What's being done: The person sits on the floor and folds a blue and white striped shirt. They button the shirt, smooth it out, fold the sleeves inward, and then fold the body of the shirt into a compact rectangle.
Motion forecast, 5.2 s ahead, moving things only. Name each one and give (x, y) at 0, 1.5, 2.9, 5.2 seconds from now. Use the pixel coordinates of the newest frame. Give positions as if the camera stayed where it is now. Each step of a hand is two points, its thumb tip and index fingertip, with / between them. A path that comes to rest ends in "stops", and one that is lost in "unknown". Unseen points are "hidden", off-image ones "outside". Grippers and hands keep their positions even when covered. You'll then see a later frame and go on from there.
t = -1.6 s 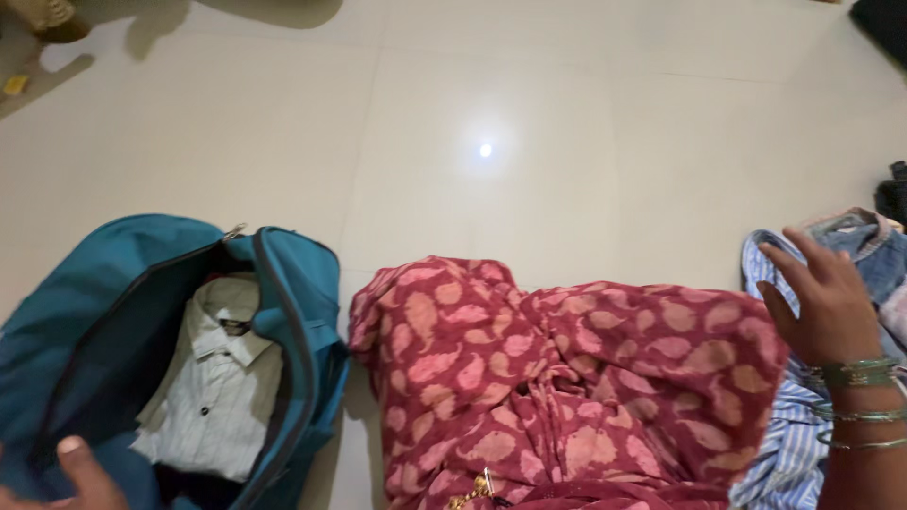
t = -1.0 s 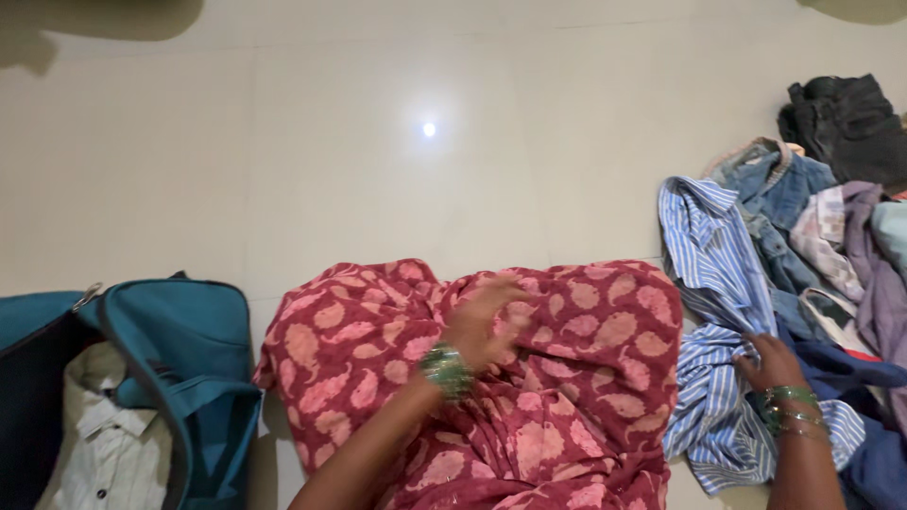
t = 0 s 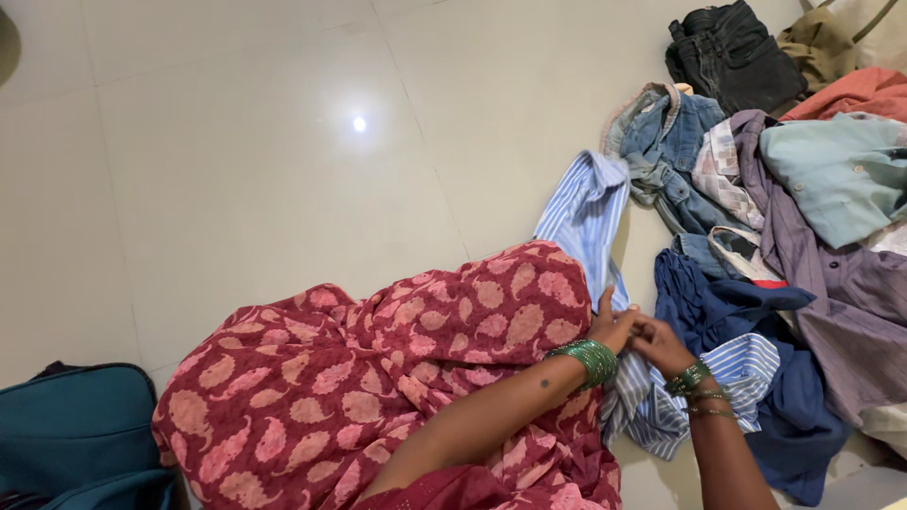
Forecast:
blue and white striped shirt: (624, 312) (402, 71) (332, 236) (225, 36)
left hand: (635, 311)/(607, 289) (504, 207)/(488, 174) (365, 295)/(342, 282) outside
right hand: (626, 339)/(614, 318) (363, 168)/(341, 114) (427, 245)/(435, 212) outside

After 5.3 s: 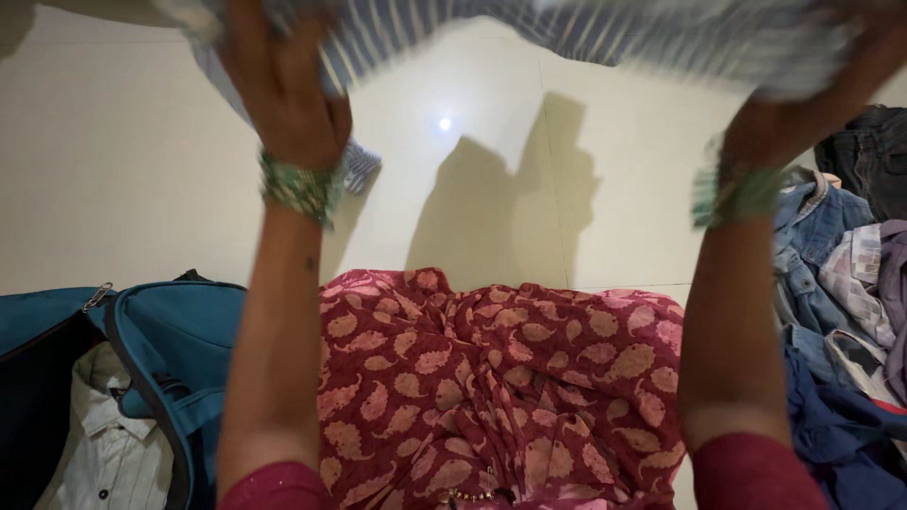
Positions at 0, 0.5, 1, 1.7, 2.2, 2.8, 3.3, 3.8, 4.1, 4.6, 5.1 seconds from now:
blue and white striped shirt: (546, 25) (502, 174) (507, 153) (507, 152) (505, 152) (509, 154) (508, 154) (505, 161) stops
left hand: (314, 63)/(315, 44) (400, 251)/(400, 236) (400, 222)/(395, 228) (392, 219)/(381, 214) (417, 238)/(406, 219) (407, 236)/(403, 227) (420, 234)/(417, 228) (428, 240)/(427, 237) (428, 239)/(428, 233) (422, 233)/(419, 228) (417, 237)/(412, 230)
right hand: (713, 86)/(727, 74) (569, 266)/(576, 263) (615, 213)/(617, 213) (613, 213)/(628, 205) (595, 228)/(594, 211) (581, 241)/(583, 224) (597, 232)/(598, 224) (437, 243)/(429, 229) (442, 243)/(452, 243) (577, 250)/(569, 248) (589, 242)/(587, 234)

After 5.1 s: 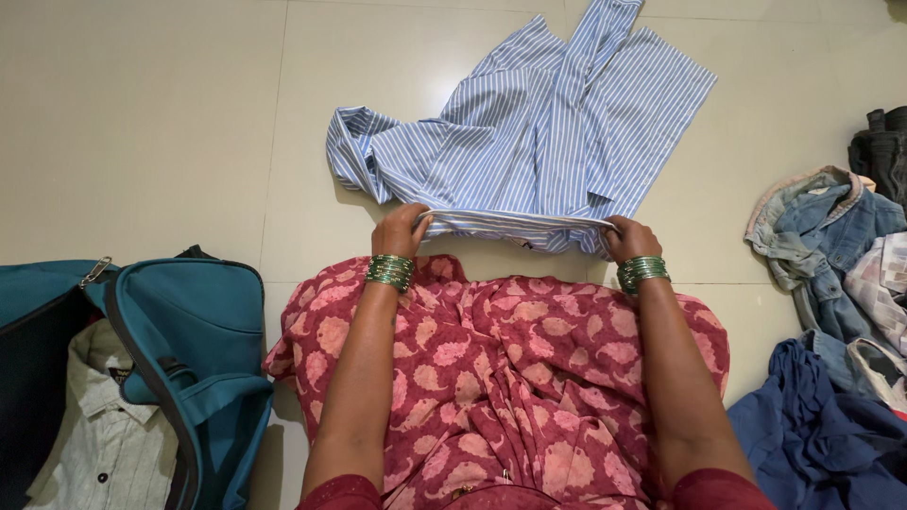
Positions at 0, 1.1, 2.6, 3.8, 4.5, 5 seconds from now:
blue and white striped shirt: (522, 142) (525, 141) (525, 149) (483, 175) stops
left hand: (430, 218)/(425, 210) (440, 221)/(438, 212) (317, 162)/(319, 153) (465, 234)/(450, 234) (492, 247)/(493, 237) (488, 247)/(489, 239)
right hand: (606, 229)/(604, 221) (471, 231)/(466, 208) (578, 229)/(579, 226) (548, 228)/(553, 219) (512, 246)/(513, 236) (507, 247)/(510, 242)

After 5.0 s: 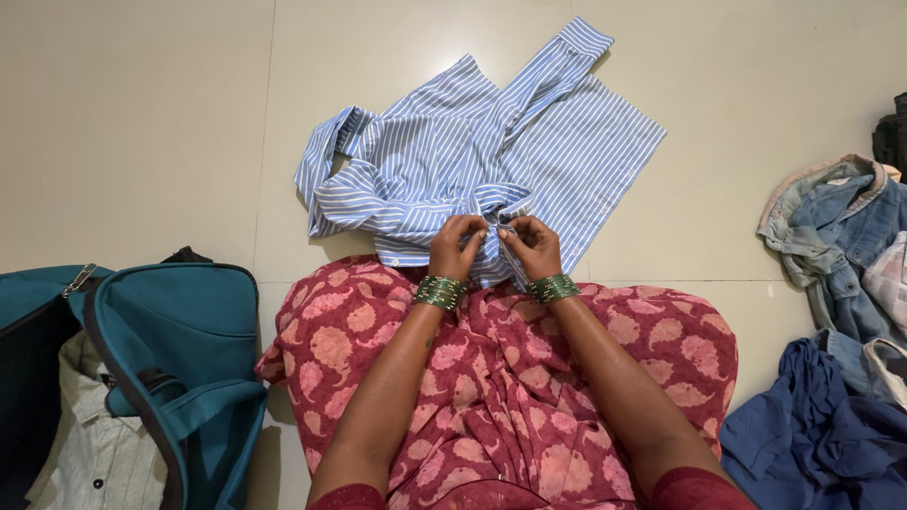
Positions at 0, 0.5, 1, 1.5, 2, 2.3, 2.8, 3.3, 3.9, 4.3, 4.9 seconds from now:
right hand: (504, 233)/(507, 227) (511, 230)/(513, 223) (500, 236)/(504, 228) (501, 235)/(498, 229) (497, 242)/(501, 234) stops

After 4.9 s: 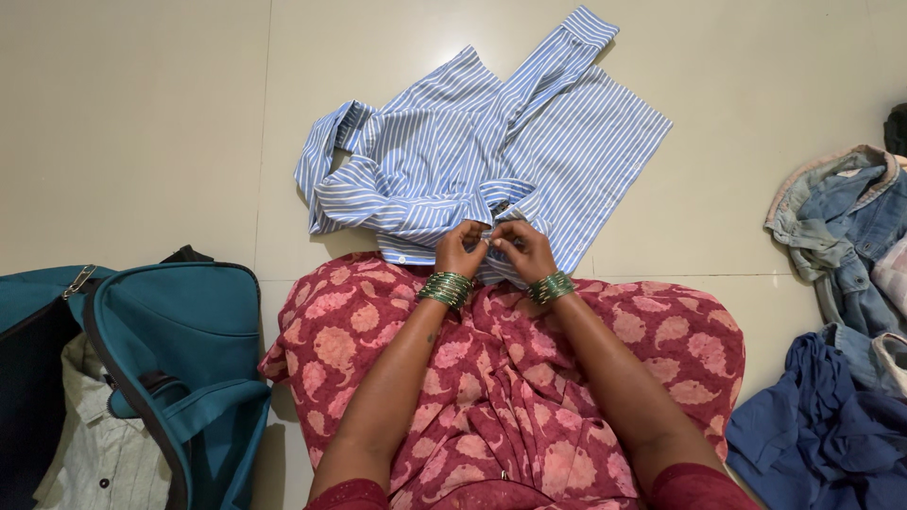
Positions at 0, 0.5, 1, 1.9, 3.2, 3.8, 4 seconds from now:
blue and white striped shirt: (482, 159) (481, 160) (479, 161) (475, 162) (475, 155) (486, 173) (491, 176)
left hand: (487, 240)/(483, 230) (491, 242)/(487, 226) (496, 248)/(495, 233) (445, 214)/(443, 194) (448, 203)/(432, 170) (425, 173)/(424, 167) (463, 216)/(440, 184)
right hand: (496, 241)/(496, 233) (494, 241)/(500, 231) (504, 239)/(507, 229) (467, 281)/(465, 266) (626, 124)/(626, 129) (658, 124)/(654, 130) (657, 124)/(655, 134)

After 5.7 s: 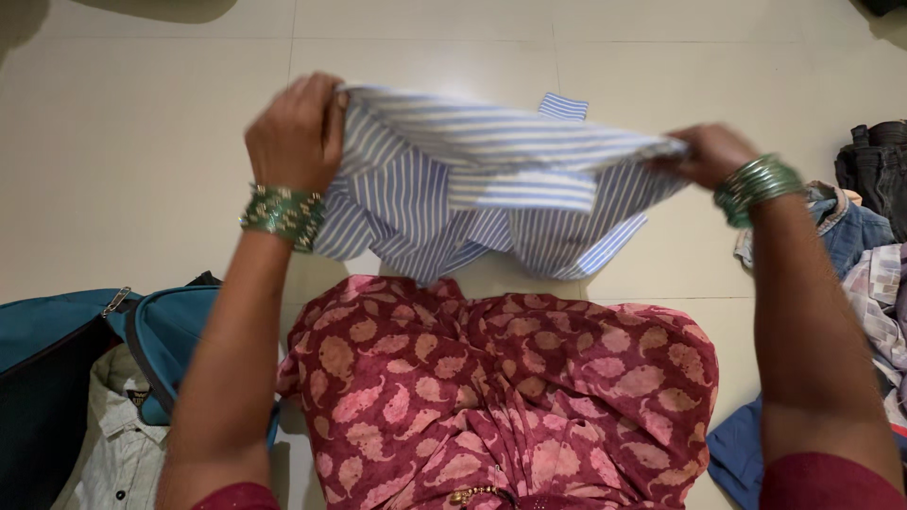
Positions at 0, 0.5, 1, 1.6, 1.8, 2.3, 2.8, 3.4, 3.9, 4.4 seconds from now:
blue and white striped shirt: (482, 177) (498, 121) (533, 240) (487, 262) (493, 168) (494, 140) (503, 181) stops
left hand: (333, 90)/(332, 91) (243, 31)/(233, 14) (226, 225)/(246, 205) (324, 133)/(321, 148) (343, 57)/(308, 41) (442, 261)/(433, 217) (416, 266)/(418, 263) (482, 297)/(474, 299) (364, 267)/(349, 243) (312, 250)/(308, 248)

